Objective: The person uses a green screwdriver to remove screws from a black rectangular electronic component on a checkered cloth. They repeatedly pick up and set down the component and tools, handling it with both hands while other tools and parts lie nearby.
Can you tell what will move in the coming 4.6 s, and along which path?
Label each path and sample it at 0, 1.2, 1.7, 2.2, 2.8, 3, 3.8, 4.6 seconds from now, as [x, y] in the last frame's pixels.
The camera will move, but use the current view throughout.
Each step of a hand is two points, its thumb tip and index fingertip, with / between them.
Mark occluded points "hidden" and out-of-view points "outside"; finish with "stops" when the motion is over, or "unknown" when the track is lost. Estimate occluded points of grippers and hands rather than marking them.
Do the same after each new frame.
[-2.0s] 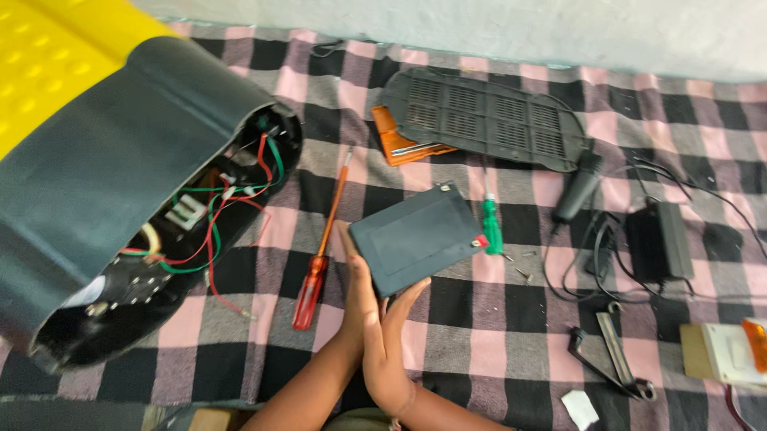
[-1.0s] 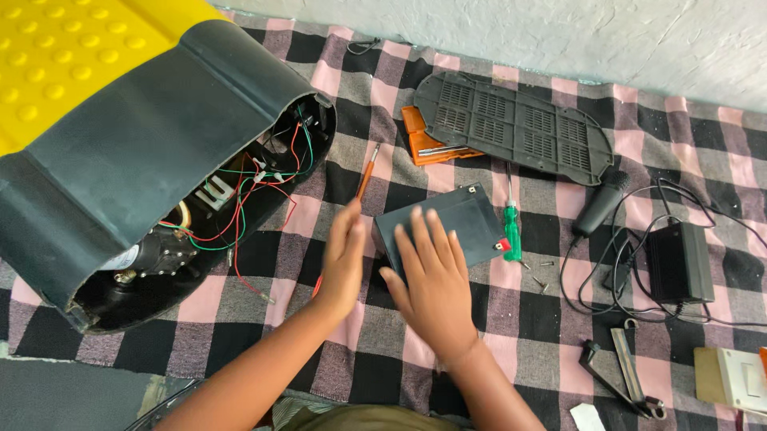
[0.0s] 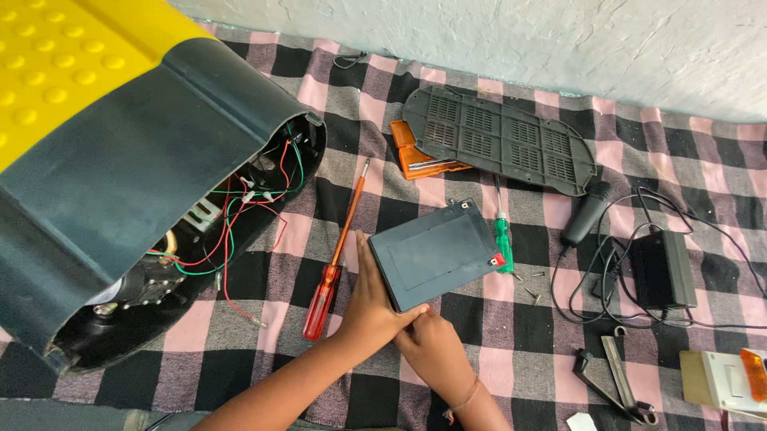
left hand: [426, 310]/[362, 239] [417, 312]/[376, 250] [409, 314]/[404, 292] [409, 322]/[408, 269] [450, 333]/[443, 258] [450, 309]/[440, 249] [438, 321]/[452, 271] [470, 312]/[490, 248]
right hand: [400, 330]/[414, 325] [423, 325]/[420, 319] [385, 372]/[392, 370] [446, 315]/[444, 299] [397, 343]/[400, 308] [408, 357]/[402, 337] [378, 369]/[364, 349] [377, 357]/[367, 339]

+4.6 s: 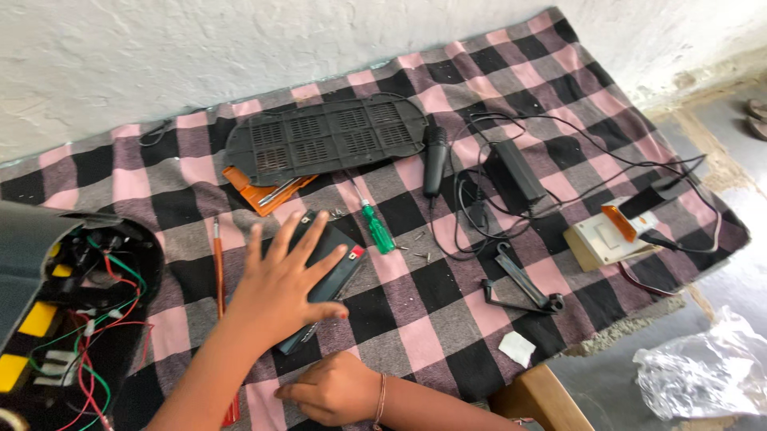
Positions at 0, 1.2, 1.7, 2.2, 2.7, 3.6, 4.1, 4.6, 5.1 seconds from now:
left hand: [350, 317]/[343, 248] [311, 340]/[296, 323] [308, 339]/[294, 322] [306, 343]/[292, 327] [305, 346]/[284, 327] [296, 350]/[262, 299] [293, 341]/[238, 300] [269, 331]/[221, 279] [272, 333]/[231, 285]
right hand: [301, 404]/[281, 395] [381, 294]/[378, 267] [348, 331]/[321, 297] [334, 349]/[301, 321] [340, 338]/[311, 320] [342, 311]/[340, 308] [304, 308]/[303, 299] [234, 393]/[234, 344] [238, 365]/[240, 289]

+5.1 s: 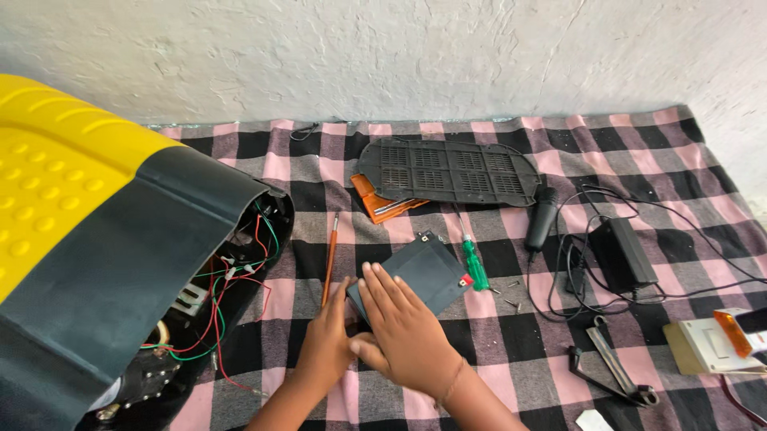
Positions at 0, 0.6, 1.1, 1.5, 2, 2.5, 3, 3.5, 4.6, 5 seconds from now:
left hand: [366, 329]/[344, 275] [382, 343]/[345, 283] [359, 343]/[336, 306] [356, 332]/[336, 282] [371, 332]/[346, 283] stops
right hand: [351, 346]/[366, 280] [390, 377]/[382, 344] [317, 303]/[328, 252] [352, 395]/[366, 323] [440, 318]/[477, 268] [456, 288]/[450, 272] [466, 281]/[453, 268] [456, 302]/[458, 276] [447, 307]/[468, 277] [438, 318]/[458, 313]

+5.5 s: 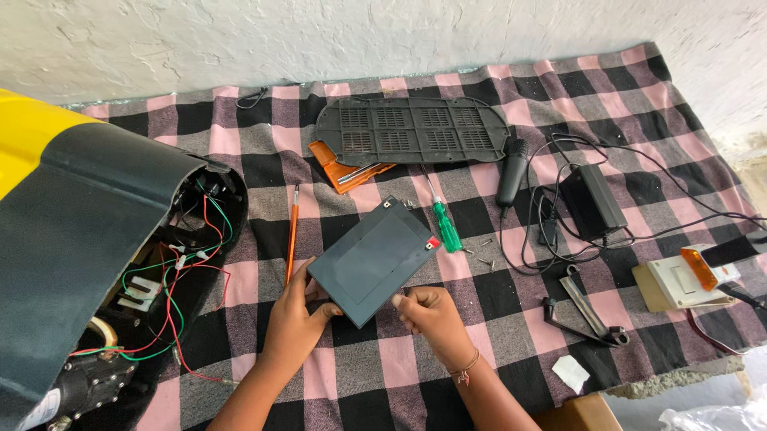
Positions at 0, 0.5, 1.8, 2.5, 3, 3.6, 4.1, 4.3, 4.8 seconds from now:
left hand: [347, 308]/[312, 256] [346, 305]/[313, 257] [375, 330]/[360, 287] [332, 270]/[333, 234] [322, 264]/[328, 234] stops
right hand: [394, 301]/[406, 320] [377, 317]/[390, 335] [377, 316]/[381, 320] [468, 248]/[448, 243] [415, 211]/[390, 201] [425, 233]/[404, 214] [429, 232]/[403, 213] [436, 230]/[409, 217] [434, 230]/[414, 220]

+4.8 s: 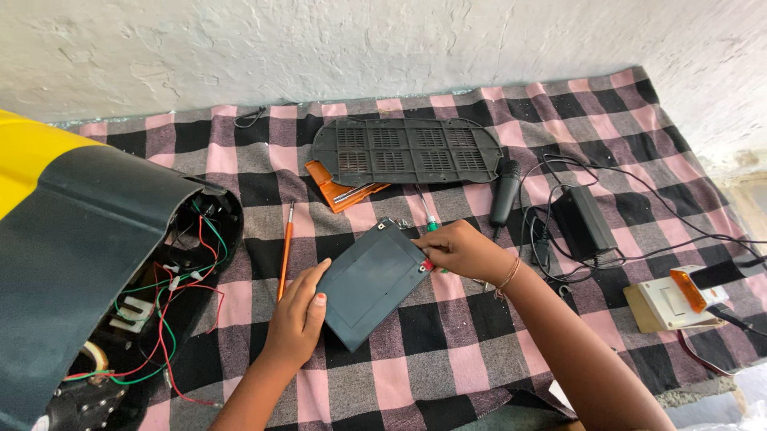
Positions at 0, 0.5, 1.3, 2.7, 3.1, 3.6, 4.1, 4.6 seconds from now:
left hand: [320, 294]/[326, 263] [319, 293]/[326, 263] [321, 295]/[327, 265] [321, 294]/[326, 264] [320, 293]/[325, 263] [321, 294]/[326, 264] [317, 293]/[324, 265] [345, 333]/[341, 286]
right hand: [429, 254]/[409, 244] [421, 248]/[411, 243] [419, 266]/[412, 246] [385, 236]/[398, 209] [390, 233]/[396, 210] [427, 257]/[422, 246] [411, 326]/[401, 282] [392, 345]/[389, 288]

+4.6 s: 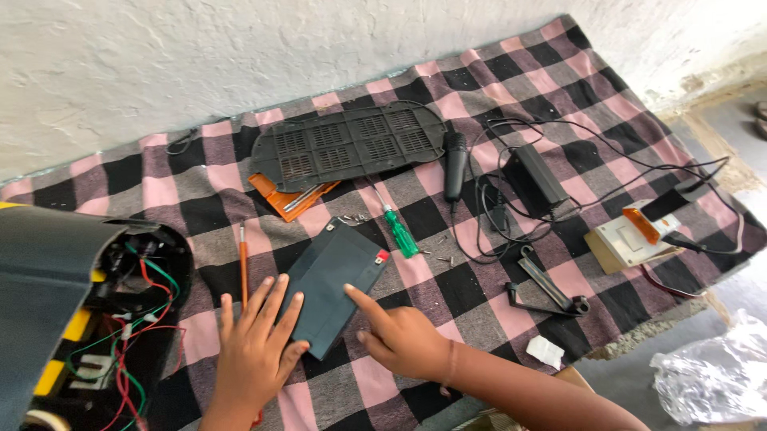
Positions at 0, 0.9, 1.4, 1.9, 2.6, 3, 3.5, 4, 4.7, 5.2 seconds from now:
black rectangular battery: [332, 287] [332, 287] [332, 287] [332, 287] [332, 287] [332, 287] [325, 285] [334, 283] [351, 296] [356, 280]
green-handled screwdriver: [395, 225] [395, 225] [395, 225] [397, 225] [402, 226] [424, 214] [406, 237] [397, 243] [397, 239] [394, 230]
left hand: [310, 343]/[300, 296] [346, 342]/[327, 294] [348, 337]/[338, 298] [348, 337]/[338, 298] [346, 339]/[333, 299] [350, 340]/[340, 294] [352, 356]/[340, 316] [354, 352]/[340, 320] [350, 356]/[339, 316] [197, 413]/[186, 403]
right hand: [365, 342]/[350, 287] [360, 378]/[351, 370] [420, 260]/[422, 239] [419, 257]/[417, 248] [421, 255]/[418, 232] [441, 229]/[444, 214] [422, 279]/[409, 263] [401, 231]/[387, 230] [437, 279]/[415, 259] [400, 291]/[409, 253]

